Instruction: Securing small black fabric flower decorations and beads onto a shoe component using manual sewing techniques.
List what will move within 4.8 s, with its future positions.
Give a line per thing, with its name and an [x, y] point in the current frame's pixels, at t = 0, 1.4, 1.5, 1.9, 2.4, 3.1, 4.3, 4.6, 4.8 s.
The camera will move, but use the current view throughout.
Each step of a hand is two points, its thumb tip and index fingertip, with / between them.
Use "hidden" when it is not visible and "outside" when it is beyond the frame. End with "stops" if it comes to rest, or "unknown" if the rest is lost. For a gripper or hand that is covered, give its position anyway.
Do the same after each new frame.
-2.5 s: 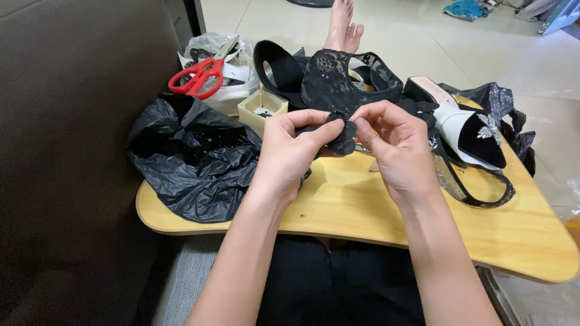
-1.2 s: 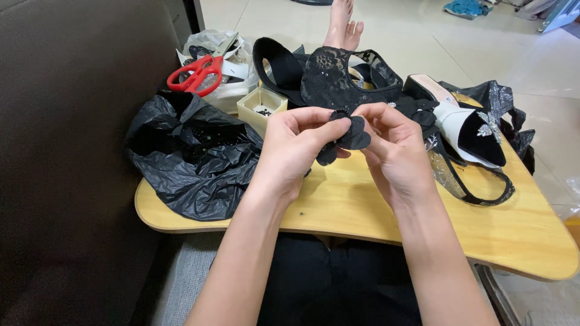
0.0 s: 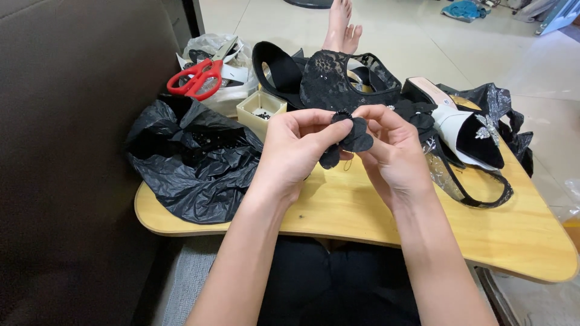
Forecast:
small black fabric flower: [347, 136] [336, 136] [335, 141] [331, 148] [288, 136] [307, 137] [309, 147] stops
sewing needle with black thread: hidden hidden hidden [328, 128] [418, 93] [388, 111] [366, 141] [373, 137] [378, 136]
left hand: [351, 127]/[348, 124] [334, 129]/[330, 127] [334, 130]/[329, 125] [326, 141]/[325, 133] [283, 128]/[277, 125] [304, 132]/[302, 126] [308, 131]/[304, 133] [306, 131]/[304, 136] [302, 131]/[302, 135]
right hand: [349, 125]/[353, 115] [355, 132]/[358, 107] [337, 139]/[345, 119] [328, 133]/[328, 134] [427, 90]/[423, 93] [394, 114]/[390, 115] [369, 144]/[366, 143] [379, 141]/[375, 139] [385, 141]/[381, 138]

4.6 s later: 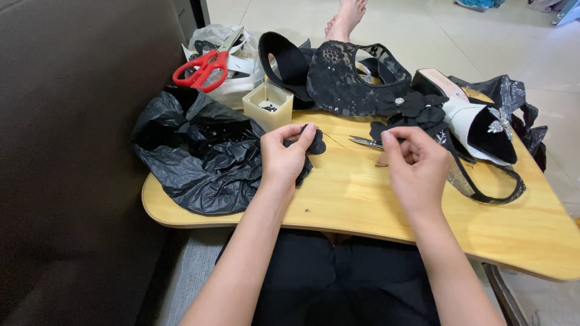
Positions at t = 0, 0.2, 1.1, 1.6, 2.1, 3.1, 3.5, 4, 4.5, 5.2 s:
small black fabric flower: [313, 142] [312, 142] [315, 141] [312, 143] [312, 144] [314, 146] [309, 144] [329, 158] stops
sewing needle with black thread: [382, 132] [388, 131] [388, 132] [388, 131] [388, 131] [407, 130] [420, 127] [420, 121] [417, 121] [413, 122]
left hand: [314, 126]/[312, 130] [310, 125]/[309, 129] [315, 125]/[308, 126] [312, 125]/[309, 129] [314, 123]/[307, 125] [314, 122]/[306, 124] [266, 108]/[304, 111] [310, 133]/[306, 107] [297, 123]/[239, 86] [305, 121]/[248, 95]
right hand: [389, 136]/[385, 134] [395, 136]/[391, 133] [393, 135]/[391, 133] [394, 136]/[390, 133] [394, 136]/[390, 133] [413, 135]/[407, 133] [426, 133]/[418, 128] [426, 125]/[419, 119] [423, 125]/[415, 119] [419, 127]/[412, 120]

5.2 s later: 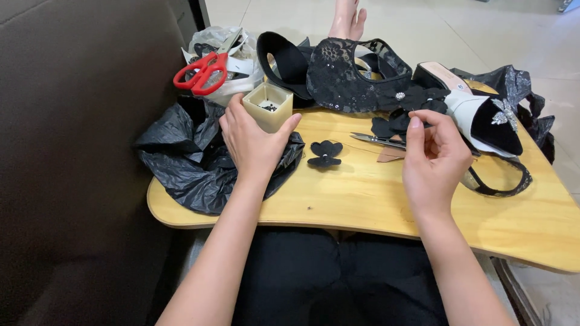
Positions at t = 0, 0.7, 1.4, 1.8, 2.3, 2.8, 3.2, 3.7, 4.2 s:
cream square bead container: [268, 106] [268, 105] [295, 100] [308, 107] [307, 108] [309, 114] [313, 100] [316, 121] [318, 123]
sewing needle with black thread: [411, 115] [410, 114] [408, 115] [402, 117] [399, 118] [401, 117] [387, 112] [325, 136] [324, 144]
left hand: [302, 118]/[244, 94] [300, 118]/[247, 103] [320, 123]/[279, 89] [330, 134]/[296, 87] [328, 136]/[297, 88] [328, 133]/[294, 97] [330, 125]/[295, 85] [342, 142]/[303, 104] [336, 142]/[307, 105]
right hand: [416, 120]/[409, 113] [417, 118]/[408, 112] [415, 121]/[407, 113] [407, 121]/[398, 115] [406, 122]/[399, 114] [407, 123]/[398, 116] [398, 111]/[385, 112] [341, 141]/[330, 135] [342, 150]/[331, 147]

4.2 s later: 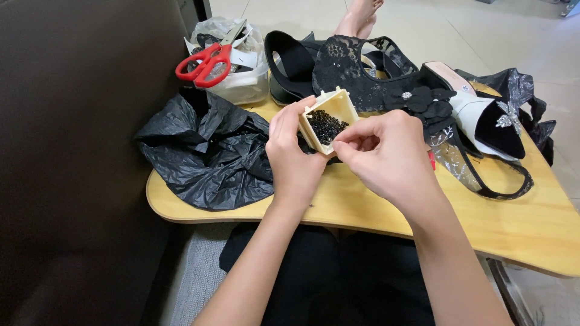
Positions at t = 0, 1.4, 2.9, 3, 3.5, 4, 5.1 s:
right hand: [349, 149]/[338, 145] [348, 150]/[338, 145] [351, 149]/[342, 142] [351, 149]/[340, 141] [349, 145]/[330, 132] [356, 142]/[348, 136] [341, 148]/[338, 143]

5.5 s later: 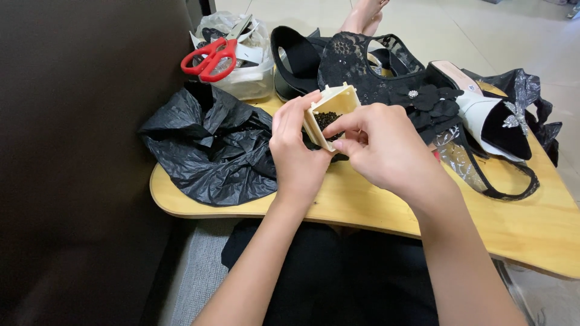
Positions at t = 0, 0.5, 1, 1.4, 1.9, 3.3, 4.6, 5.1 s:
sewing needle with black thread: [330, 140] [330, 134] [329, 136] [329, 135] [326, 137] [347, 124] [364, 112] [346, 115]
left hand: [327, 145]/[320, 99] [336, 139]/[318, 97] [335, 139]/[317, 96] [335, 139]/[318, 97] [328, 142]/[317, 97] [349, 142]/[315, 95] stops
right hand: [345, 150]/[328, 137] [344, 141]/[340, 140] [342, 143]/[338, 144] [343, 141]/[339, 142] [338, 146]/[329, 135] [365, 129]/[355, 124] [378, 117]/[372, 114] [358, 121]/[351, 115]

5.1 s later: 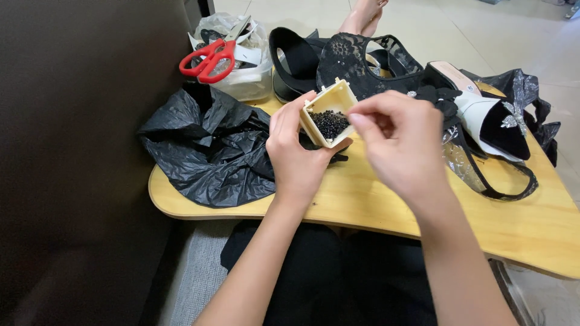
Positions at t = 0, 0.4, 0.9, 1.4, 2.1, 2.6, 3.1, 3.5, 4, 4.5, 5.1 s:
cream square bead container: [329, 113] [327, 113] [326, 113] [326, 114] [326, 113] [323, 111] [300, 90] [310, 99] [303, 100] [307, 102] [302, 100]
sewing needle with black thread: [344, 115] [324, 121] [322, 122] [321, 123] [332, 119] [340, 116] [379, 118] [373, 129] [375, 123] [359, 100] [346, 97]
left hand: [351, 140]/[315, 97] [337, 137]/[313, 97] [335, 136]/[312, 98] [332, 138]/[314, 98] [326, 139]/[313, 97] [347, 136]/[306, 97] [328, 115]/[286, 86] [319, 133]/[301, 89] [311, 128]/[294, 89] [318, 130]/[300, 90] [314, 124]/[291, 87]
right hand: [357, 120]/[349, 115] [337, 127]/[331, 122] [335, 127]/[329, 122] [333, 128]/[328, 125] [332, 136]/[315, 125] [355, 122]/[342, 116] [394, 127]/[387, 116] [383, 135]/[379, 127] [384, 131]/[380, 123] [369, 108]/[365, 101] [356, 103]/[349, 98]

